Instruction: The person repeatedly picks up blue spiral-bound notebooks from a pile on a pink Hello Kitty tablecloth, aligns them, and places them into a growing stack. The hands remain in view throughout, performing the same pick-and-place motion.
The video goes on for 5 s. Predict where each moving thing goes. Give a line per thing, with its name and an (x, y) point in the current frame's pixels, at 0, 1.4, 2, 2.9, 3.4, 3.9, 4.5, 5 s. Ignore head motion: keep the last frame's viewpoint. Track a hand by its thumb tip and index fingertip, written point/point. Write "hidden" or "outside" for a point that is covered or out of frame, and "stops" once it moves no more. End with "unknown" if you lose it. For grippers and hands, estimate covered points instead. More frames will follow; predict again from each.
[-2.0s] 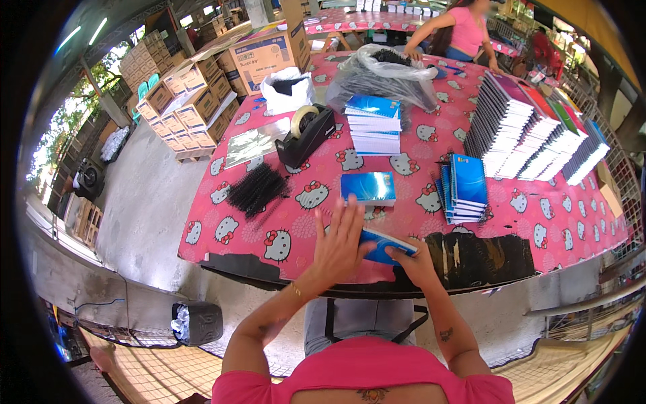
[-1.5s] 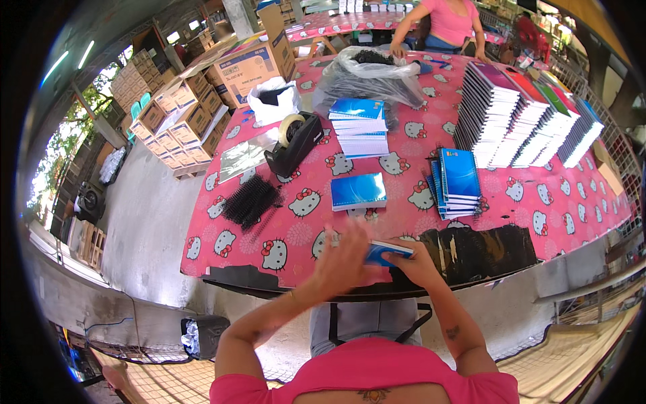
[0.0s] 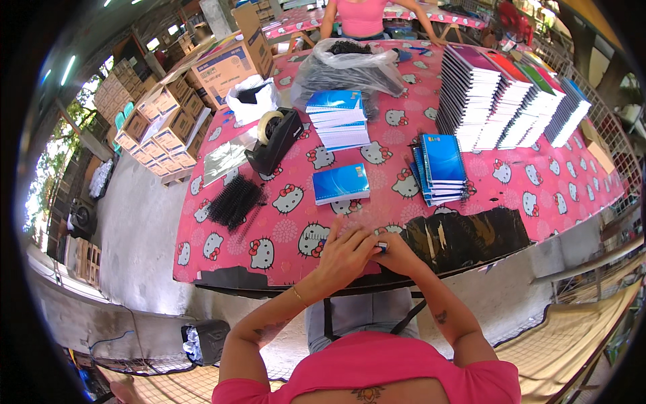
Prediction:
blue notebook: (361, 245) (361, 254) (441, 151) stops
blue notebook: (340, 182) (340, 182) (340, 181) (366, 234) (366, 235) (367, 236) (373, 231) (372, 239)
left hand: (375, 254)/(374, 230) (372, 255)/(377, 242) (335, 206)/(341, 191) (296, 218)/(293, 212) (324, 235)/(323, 225) (330, 231)/(330, 225) (362, 245)/(351, 213) (369, 240)/(355, 201)
right hand: (369, 255)/(366, 248) (382, 244)/(387, 239) (433, 191)/(442, 161) (372, 238)/(371, 229) (374, 239)/(369, 227) (376, 241)/(371, 229) (381, 232)/(380, 221) (379, 238)/(376, 228)

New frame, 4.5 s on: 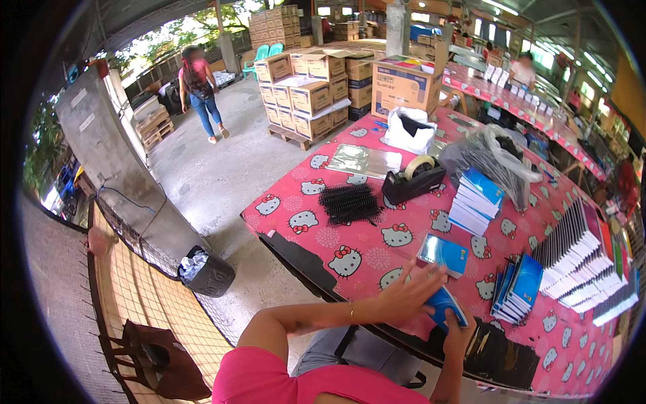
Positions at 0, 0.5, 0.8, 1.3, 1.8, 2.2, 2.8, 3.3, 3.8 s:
blue notebook: (444, 306) (439, 311) (440, 315) (441, 315) (439, 313) (427, 311) (443, 315) (437, 314) (442, 316)
left hand: (429, 311)/(442, 282) (438, 311)/(452, 276) (442, 312)/(456, 275) (435, 334)/(451, 309) (435, 333)/(450, 297) (424, 347)/(445, 315) (443, 322)/(451, 314) stops
right hand: (448, 311)/(452, 302) (444, 314)/(446, 305) (444, 316)/(448, 305) (444, 318)/(447, 308) (434, 319)/(436, 306) (428, 323)/(430, 311) (450, 329)/(454, 315) (453, 326)/(453, 319) (455, 318)/(462, 310)

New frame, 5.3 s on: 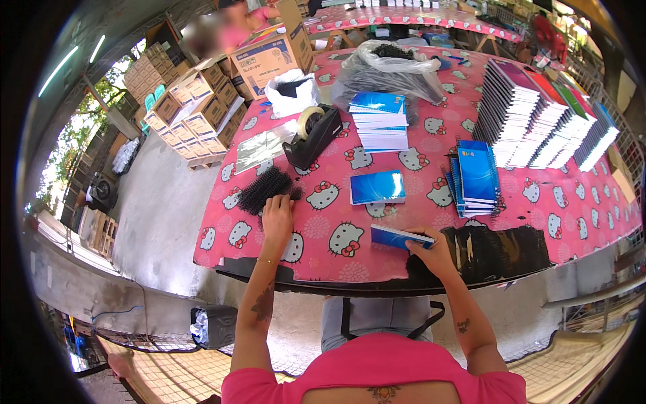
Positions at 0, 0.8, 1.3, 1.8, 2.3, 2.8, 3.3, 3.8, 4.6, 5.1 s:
blue notebook: (401, 238) (401, 241) (401, 239) (398, 244) (398, 248) (399, 252) (399, 248) (398, 246) (384, 251) (390, 246)
black spiral coil: hidden (354, 229) (355, 225) (372, 227) (379, 229) (390, 236) (393, 234) (385, 237) (374, 241) (388, 236)
left hand: (291, 202)/(288, 194) (362, 235)/(362, 231) (361, 228)/(357, 231) (377, 235)/(372, 207) (379, 242)/(369, 207) (393, 258)/(377, 217) (404, 291)/(400, 252) (399, 252)/(404, 228) (409, 275)/(409, 246) (407, 250)/(408, 238)
right hand: (407, 243)/(404, 233) (409, 247)/(404, 234) (408, 243)/(404, 231) (404, 248)/(401, 235) (407, 251)/(404, 240) (403, 254)/(401, 241) (406, 249)/(402, 233) (403, 254)/(398, 241) (397, 259)/(394, 248) (421, 249)/(418, 241)

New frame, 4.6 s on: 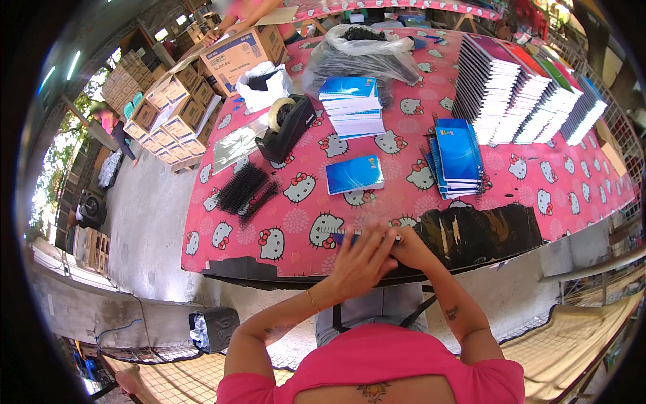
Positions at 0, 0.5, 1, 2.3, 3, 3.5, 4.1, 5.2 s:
blue notebook: (366, 240) (371, 235) (392, 227) (461, 147) stops
blue notebook: (354, 174) (354, 174) (354, 174) (377, 226) (374, 228) (376, 228) stops
black spiral coil: (353, 231) (368, 225) (394, 224) hidden hidden hidden hidden hidden
black spiral coil: hidden hidden hidden hidden (327, 218) (334, 218) (363, 210) hidden
left hand: (394, 264)/(390, 233) (389, 237)/(388, 225) (387, 225)/(393, 211) (264, 197)/(260, 188) (334, 223)/(334, 216) (340, 224)/(338, 213) (365, 230)/(352, 196) (389, 236)/(371, 194)
right hand: (380, 248)/(376, 236) (404, 235)/(400, 227) (403, 231)/(400, 212) (384, 230)/(383, 218) (385, 233)/(380, 221) (386, 233)/(382, 221) (389, 231)/(388, 219) (386, 236)/(383, 221)

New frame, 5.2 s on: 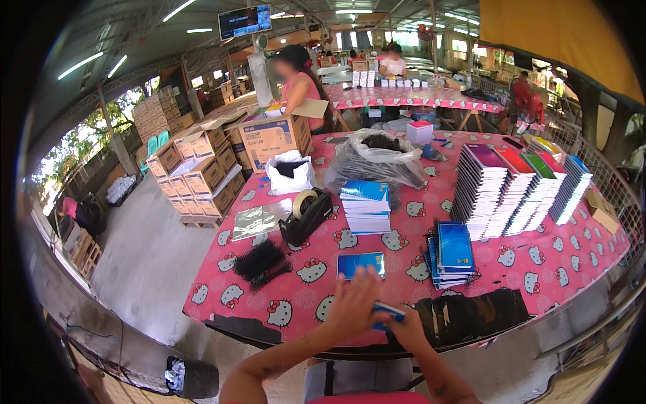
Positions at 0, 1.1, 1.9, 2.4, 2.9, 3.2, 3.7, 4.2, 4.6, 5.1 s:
blue notebook: (378, 313) (386, 316) (379, 309) (375, 311) (378, 313) (380, 313) (382, 273) (451, 245) stops
blue notebook: (361, 266) (361, 266) (361, 266) (361, 266) (361, 266) (361, 266) (361, 266) (361, 264) (385, 306) (378, 307)
left hand: (385, 318)/(373, 282) (392, 317)/(387, 310) (393, 338)/(390, 310) (392, 315)/(393, 302) (393, 314)/(394, 304) (390, 312)/(390, 304) (383, 287)/(381, 277) (353, 279)/(358, 269) (368, 303)/(377, 292) (288, 268)/(281, 257)
right hand: (382, 317)/(381, 305) (386, 321)/(386, 317) (389, 316)/(388, 307) (386, 320)/(385, 314) (386, 320)/(385, 307) (405, 311)/(404, 306) (397, 308)/(418, 275) (463, 248)/(480, 222) (387, 312)/(393, 294) (386, 309)/(386, 297)

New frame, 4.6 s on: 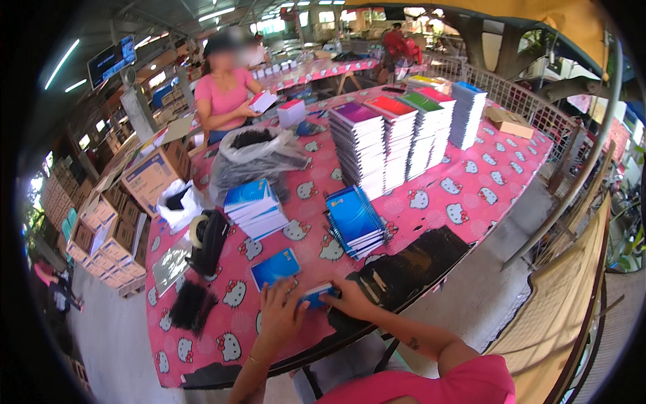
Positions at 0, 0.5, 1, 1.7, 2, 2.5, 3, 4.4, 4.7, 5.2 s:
blue notebook: (315, 297) (310, 300) (309, 300) (312, 302) (311, 303) (317, 296) (317, 295) (311, 306) stops
black spiral coil: hidden hidden (216, 318) (270, 307) (274, 306) (288, 285) (296, 283) (300, 298) (299, 303) hidden
left hand: (298, 302)/(300, 288) (216, 298)/(205, 290) (233, 304)/(228, 299) (282, 307)/(274, 296) (286, 307)/(278, 299) (310, 311)/(282, 287) (322, 322)/(296, 295) (342, 325)/(318, 296) (340, 320)/(317, 291) (324, 306)/(322, 295)
right hand: (322, 302)/(319, 281) (319, 299)/(313, 288) (320, 302)/(312, 293) (322, 302)/(314, 295) (323, 303)/(315, 296) (326, 296)/(322, 287) (323, 296)/(318, 286) (323, 307)/(317, 300) (325, 310)/(315, 299) (331, 306)/(325, 285)

